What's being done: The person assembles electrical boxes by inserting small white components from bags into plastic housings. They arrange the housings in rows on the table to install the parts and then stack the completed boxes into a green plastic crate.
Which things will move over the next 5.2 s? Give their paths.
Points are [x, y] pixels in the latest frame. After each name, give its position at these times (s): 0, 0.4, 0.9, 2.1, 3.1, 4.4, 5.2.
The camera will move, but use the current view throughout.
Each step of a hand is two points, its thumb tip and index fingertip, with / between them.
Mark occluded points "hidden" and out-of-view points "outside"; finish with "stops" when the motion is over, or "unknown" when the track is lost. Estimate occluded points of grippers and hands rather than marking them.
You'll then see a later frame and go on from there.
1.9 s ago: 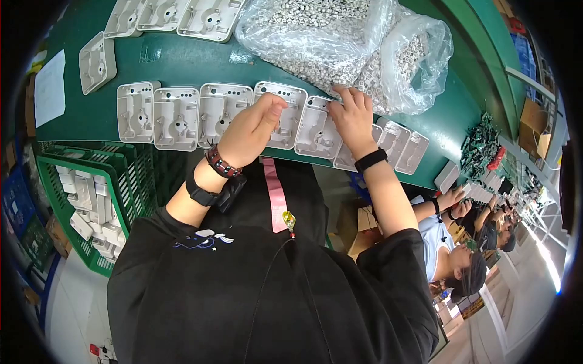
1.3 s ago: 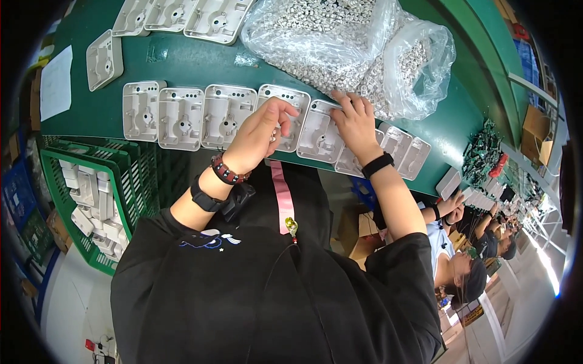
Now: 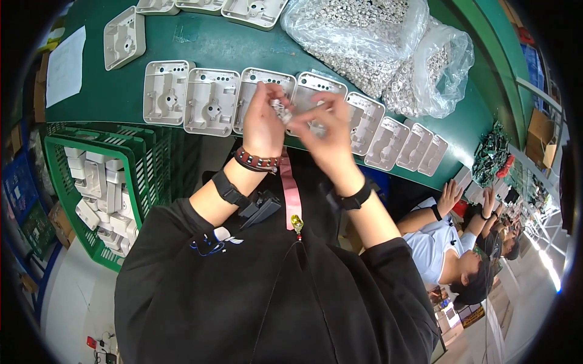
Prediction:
handful of small white plastic components: [281, 110] [252, 96] [286, 106] [267, 92] [249, 97] [192, 30] [201, 101]
left hand: [263, 82]/[279, 87] [241, 83]/[248, 82] [295, 107]/[300, 94] [260, 99]/[257, 90] [246, 108]/[237, 102] [196, 37]/[183, 28] [204, 116]/[194, 108]
right hand: [297, 124]/[301, 118] [331, 92]/[334, 89] [323, 117]/[321, 102] [281, 79]/[268, 86] [258, 100]/[261, 96] [282, 91]/[282, 88] [227, 104]/[225, 94]

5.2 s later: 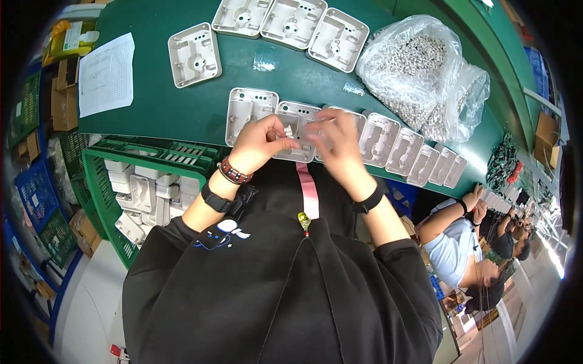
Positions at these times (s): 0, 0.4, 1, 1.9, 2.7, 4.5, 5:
handful of small white plastic components: [288, 132] [278, 145] [230, 117] [251, 128] hidden [283, 96] [235, 90]
left hand: [293, 145]/[280, 137] [281, 159]/[271, 143] [225, 116]/[218, 100] [231, 106]/[263, 112] [179, 95]/[203, 93] [279, 58]/[309, 66] [220, 75]/[238, 84]
right hand: [315, 138]/[314, 129] [293, 147]/[295, 142] [310, 114]/[313, 113] [263, 132]/[260, 125] [267, 99]/[268, 97] [290, 98]/[294, 79] [232, 101]/[231, 77]

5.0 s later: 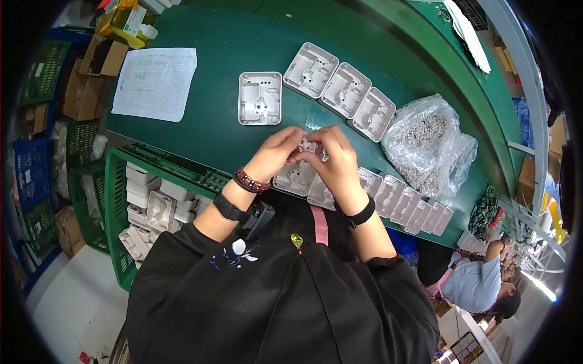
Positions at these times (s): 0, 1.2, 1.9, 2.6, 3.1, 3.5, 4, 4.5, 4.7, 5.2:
handful of small white plastic components: [308, 145] [276, 129] [213, 114] [288, 123] [343, 129] [348, 126] [349, 121] [345, 114] [340, 107] [292, 100]
left hand: [297, 129]/[307, 139] [284, 131]/[287, 129] [217, 107]/[225, 105] [290, 125]/[299, 116] [344, 125]/[349, 118] [343, 116]/[352, 115] [348, 118]/[355, 106] [346, 116]/[352, 103] [339, 106]/[345, 93] [287, 89]/[294, 87]
right hand: [304, 153]/[311, 135] [288, 134]/[286, 120] [272, 84]/[272, 82] [303, 126]/[302, 118] [388, 108]/[390, 107] [380, 108]/[379, 105] [361, 128]/[364, 121] [350, 121]/[354, 116] [345, 114]/[351, 110] [355, 87]/[356, 84]

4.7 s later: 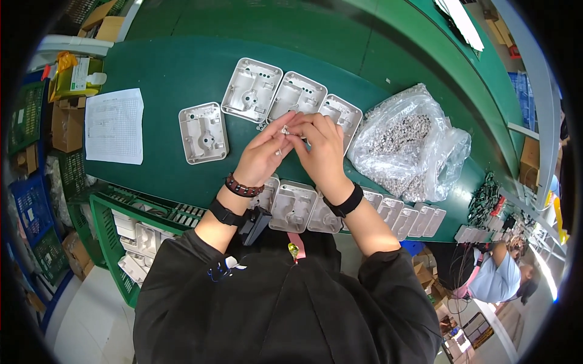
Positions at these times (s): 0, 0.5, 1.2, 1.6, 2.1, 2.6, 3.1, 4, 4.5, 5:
handful of small white plastic components: [284, 132] [235, 130] hidden hidden hidden hidden hidden hidden hidden hidden
handful of small white round buttons: hidden hidden hidden hidden hidden hidden hidden [452, 154] [451, 225] [442, 234]
left hand: [280, 133]/[291, 112] [227, 119]/[235, 114] [275, 134]/[282, 120] [263, 133]/[257, 131] [266, 137]/[257, 135] [318, 202]/[313, 191] [359, 224]/[363, 214] [424, 214]/[424, 208] [449, 206]/[455, 211] [455, 215]/[459, 221]
right hand: [292, 138]/[296, 134] [313, 93]/[314, 90] [285, 142]/[284, 133] [281, 93]/[284, 89] [269, 74]/[268, 70] [319, 193]/[318, 183] [431, 154]/[435, 147] [451, 157]/[452, 152] [457, 234]/[460, 226] [458, 246]/[461, 238]

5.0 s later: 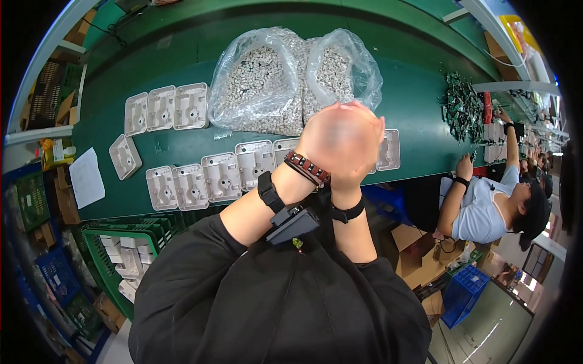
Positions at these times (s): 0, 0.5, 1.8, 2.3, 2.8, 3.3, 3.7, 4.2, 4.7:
handful of small white round buttons: [349, 137] [360, 156] hidden hidden hidden hidden hidden hidden hidden
left hand: [339, 101]/[353, 105] [364, 155]/[357, 163] [351, 172]/[346, 160] [351, 168]/[347, 161] stops
right hand: [346, 126]/[345, 113] [366, 160]/[370, 138] [352, 137]/[349, 135] [354, 138]/[351, 137] [358, 138]/[349, 138] [356, 138]/[348, 138] [353, 137]/[349, 136] [357, 138]/[355, 137] [354, 139]/[349, 138]

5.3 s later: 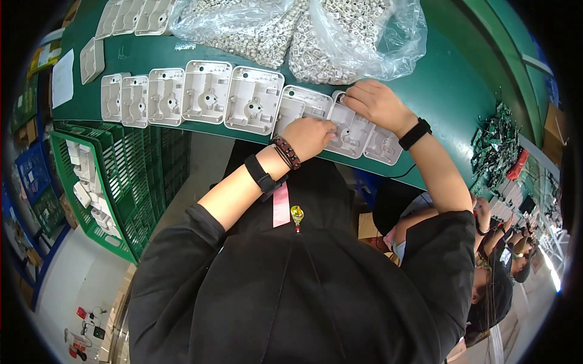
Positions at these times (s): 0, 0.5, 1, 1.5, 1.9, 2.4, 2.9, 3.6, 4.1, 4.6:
handful of small white round buttons: hidden hidden hidden [318, 129] [299, 137] [300, 141] [312, 137] [306, 127] hidden hidden
left hand: [332, 135]/[332, 130] [332, 135]/[331, 132] [332, 132]/[330, 132] [335, 138]/[335, 116] [315, 144]/[315, 113] [314, 155]/[315, 122] [322, 155]/[324, 115] [302, 137]/[298, 132] [288, 116]/[277, 104] [272, 109]/[278, 102]
right hand: [359, 109]/[350, 102] [358, 105]/[351, 99] [347, 101]/[348, 99] [356, 108]/[349, 105] [356, 111]/[360, 102] [351, 118]/[353, 106] [315, 142]/[319, 130] [318, 128]/[319, 125] [308, 97]/[305, 95] [278, 128]/[273, 115]

